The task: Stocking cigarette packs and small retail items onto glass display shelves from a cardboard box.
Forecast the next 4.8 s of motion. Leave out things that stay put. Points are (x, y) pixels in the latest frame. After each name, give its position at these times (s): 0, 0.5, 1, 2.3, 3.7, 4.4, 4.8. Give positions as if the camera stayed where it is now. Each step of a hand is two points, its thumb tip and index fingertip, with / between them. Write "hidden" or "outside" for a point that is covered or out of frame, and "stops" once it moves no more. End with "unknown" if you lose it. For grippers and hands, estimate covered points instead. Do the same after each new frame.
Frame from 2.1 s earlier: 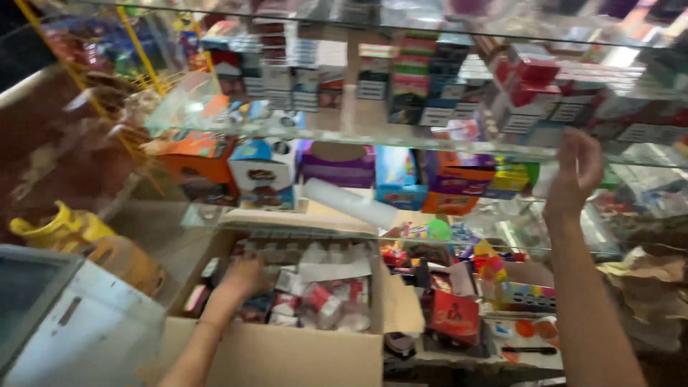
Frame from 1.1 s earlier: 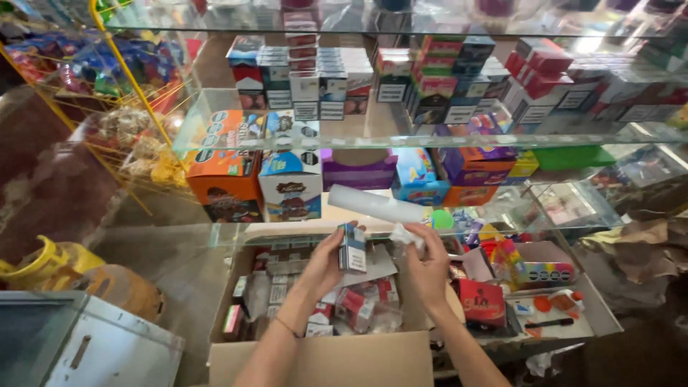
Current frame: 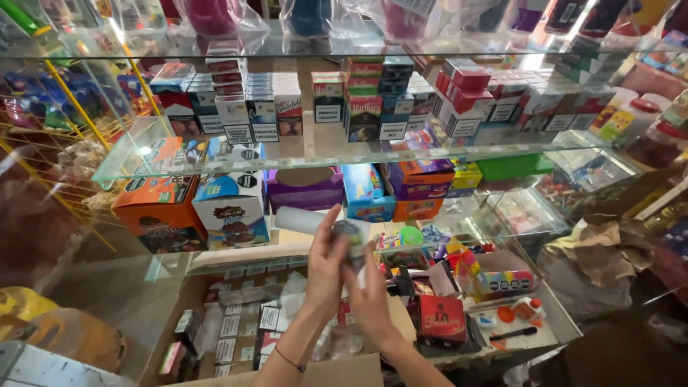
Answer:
white tissue: (362, 274) (359, 271) (350, 233) (335, 249) (360, 276) (398, 301) (446, 199)
blue cigarette pack: (349, 243) (336, 245) (331, 247) hidden (341, 266) (356, 263) (434, 107)
left hand: (349, 238)/(339, 207) (334, 233)/(339, 218) (321, 240)/(341, 220) (303, 248)/(325, 214) (357, 289)/(346, 243) (343, 266)/(338, 233) (349, 293)/(313, 259)
right hand: (344, 265)/(361, 238) (348, 269)/(350, 262) (332, 278)/(331, 243) (357, 284)/(329, 254) (371, 294)/(360, 283) (367, 294)/(374, 255) (439, 128)/(462, 127)

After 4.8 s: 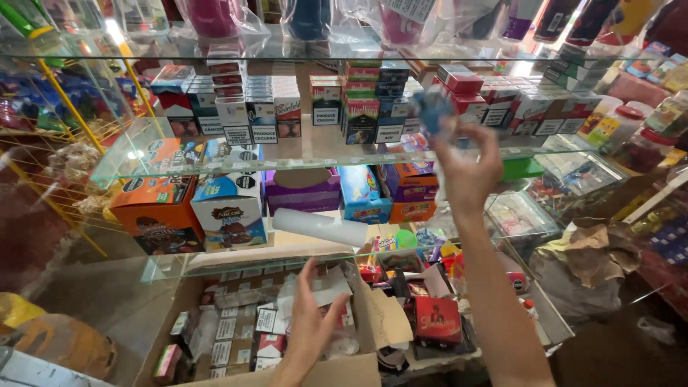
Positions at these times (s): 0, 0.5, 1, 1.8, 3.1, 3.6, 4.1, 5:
white tissue: (443, 199) (421, 147) (403, 105) (430, 180) (362, 276) (319, 245) (331, 240) (335, 255)
blue cigarette pack: (432, 110) (412, 71) (396, 63) stops
black cigarette pack: (182, 328) (182, 328) (182, 328) (182, 328) (292, 258) (314, 278) (324, 272) (325, 257)
left hand: (348, 293)/(312, 259) (315, 308)/(289, 282) (315, 307)/(291, 283) (262, 290)/(260, 274) (286, 262)/(285, 254) (293, 264)/(326, 251) (313, 262)/(322, 251) (307, 257)/(324, 248)
right hand: (437, 130)/(458, 129) (390, 69)/(430, 64) (400, 66)/(408, 61) (433, 132)/(439, 133) (369, 263)/(364, 254) (310, 294)/(311, 243) (314, 282)/(327, 233) (334, 283)/(342, 246)

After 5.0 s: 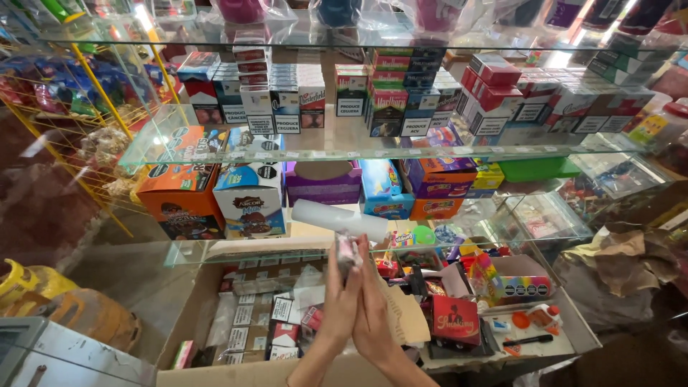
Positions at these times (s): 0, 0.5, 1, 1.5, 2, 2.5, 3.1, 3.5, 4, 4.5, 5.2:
white tissue: (356, 250) (354, 234) (352, 272) (361, 268) (369, 248) (379, 234) (451, 223) (478, 107) (462, 115) (456, 116) (428, 254)
black cigarette pack: (345, 253) (339, 249) (319, 244) (336, 254) (344, 249) (360, 253) (411, 209) (464, 118) (451, 107) stops
left hand: (328, 251)/(345, 242) (340, 254)/(324, 259) (303, 244)/(313, 230) (351, 257)/(326, 258) (349, 254)/(338, 249) (362, 258)/(351, 251) (394, 262)/(366, 231) (363, 296)/(359, 287) (360, 295)/(362, 290) (361, 294)/(362, 289) (224, 371)/(215, 357)
right hand: (354, 279)/(364, 242) (349, 266)/(359, 218) (356, 274)/(358, 258) (355, 273)/(358, 254) (381, 268)/(371, 241) (391, 255)/(379, 230) (435, 214)/(435, 205) (484, 118)/(480, 98) (451, 120)/(470, 96) (453, 124)/(466, 101) (425, 255)/(421, 239)

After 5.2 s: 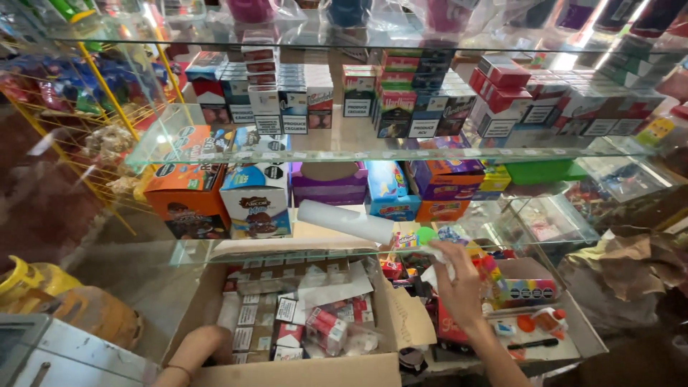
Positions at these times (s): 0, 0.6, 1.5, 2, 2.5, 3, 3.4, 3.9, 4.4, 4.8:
white tissue: (439, 258) (428, 284) (357, 252) (344, 296) (380, 264) (372, 282) (381, 303) (380, 299) (379, 296) (414, 291)
pink and green cigarette pack: hidden hidden hidden (340, 260) (364, 271) (344, 265) (369, 272) (362, 274) (345, 259) (365, 257)
left hand: (230, 372)/(220, 359) (217, 365)/(223, 341) (332, 254)/(361, 245) (328, 260)/(333, 248) (355, 264)/(351, 251) (329, 259)/(338, 243) (385, 279)/(358, 244) (386, 292)/(357, 249) (368, 274)/(336, 236) (340, 256)/(349, 244)
right hand: (436, 259)/(431, 243) (431, 280)/(433, 263) (348, 280)/(341, 252) (344, 324)/(333, 308) (392, 275)/(382, 245) (380, 289)/(365, 279) (376, 283)/(367, 276) (373, 284)/(360, 270) (398, 284)/(391, 283) (385, 283)/(397, 250)

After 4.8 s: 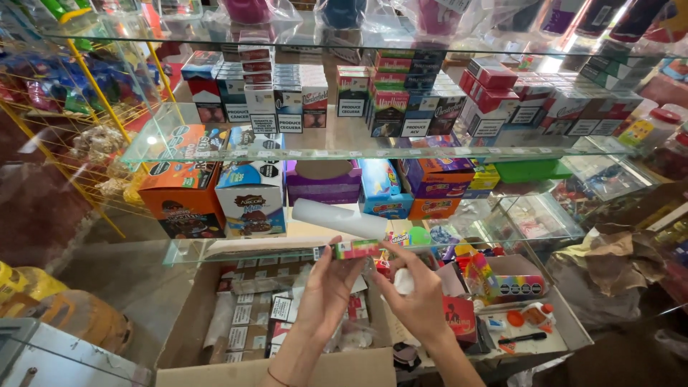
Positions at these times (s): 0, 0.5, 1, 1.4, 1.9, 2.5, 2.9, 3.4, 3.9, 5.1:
white tissue: (403, 282) (398, 265) (368, 124) hidden hidden hidden (427, 245) (452, 263) (424, 264) (359, 250)
pink and green cigarette pack: (356, 249) (345, 255) (357, 102) (352, 91) (347, 89) (349, 99) stops
red cigarette pack in plastic wrap: hidden hidden (313, 331) (313, 331) (313, 331) (313, 331) (340, 317) (236, 300) (240, 313) (240, 313)
left hand: (332, 249)/(341, 238) (355, 279)/(327, 249) (312, 294)/(294, 268) (313, 294)/(302, 272) (311, 295)/(305, 275) (283, 338)/(267, 318) (327, 346)/(352, 311) (266, 298)/(271, 287) (297, 358)/(289, 343) (340, 251)/(347, 242)
right hand: (375, 274)/(387, 242) (363, 253)/(356, 225) (364, 111)/(361, 92) (374, 93)/(365, 97) (372, 90)/(358, 89) (394, 196)/(389, 188) (404, 232)/(403, 220) (431, 251)/(427, 248) (400, 261)/(399, 244) (362, 273)/(351, 241)

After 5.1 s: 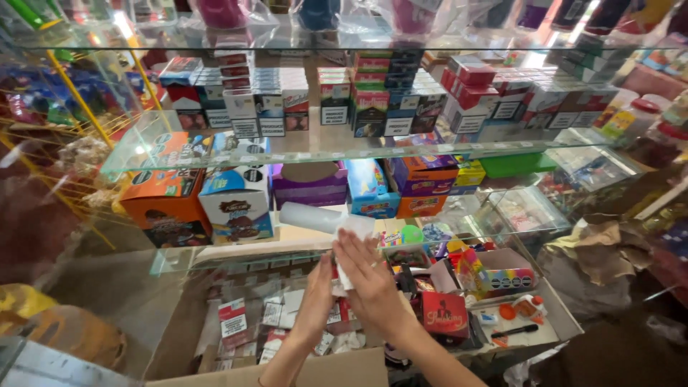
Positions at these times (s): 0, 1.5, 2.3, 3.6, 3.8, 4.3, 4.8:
white tissue: (346, 253) (329, 283) (338, 271) (313, 148) (311, 145) (306, 145) (349, 239)
white and red cigarette pack: (335, 273) (324, 246) (307, 268) (306, 113) (300, 114) (296, 112) (291, 115)
left hand: (326, 254)/(334, 245) (307, 252)/(327, 246) (308, 289)/(309, 251) (313, 300)/(288, 274) (306, 304)/(284, 280) (308, 303)/(293, 281) (298, 304)/(290, 291)
right hand: (350, 275)/(336, 243) (328, 309)/(319, 274) (336, 279)/(332, 260) (310, 117)/(317, 115) (304, 124)/(312, 120) (295, 125)/(308, 128) (341, 223)/(352, 213)

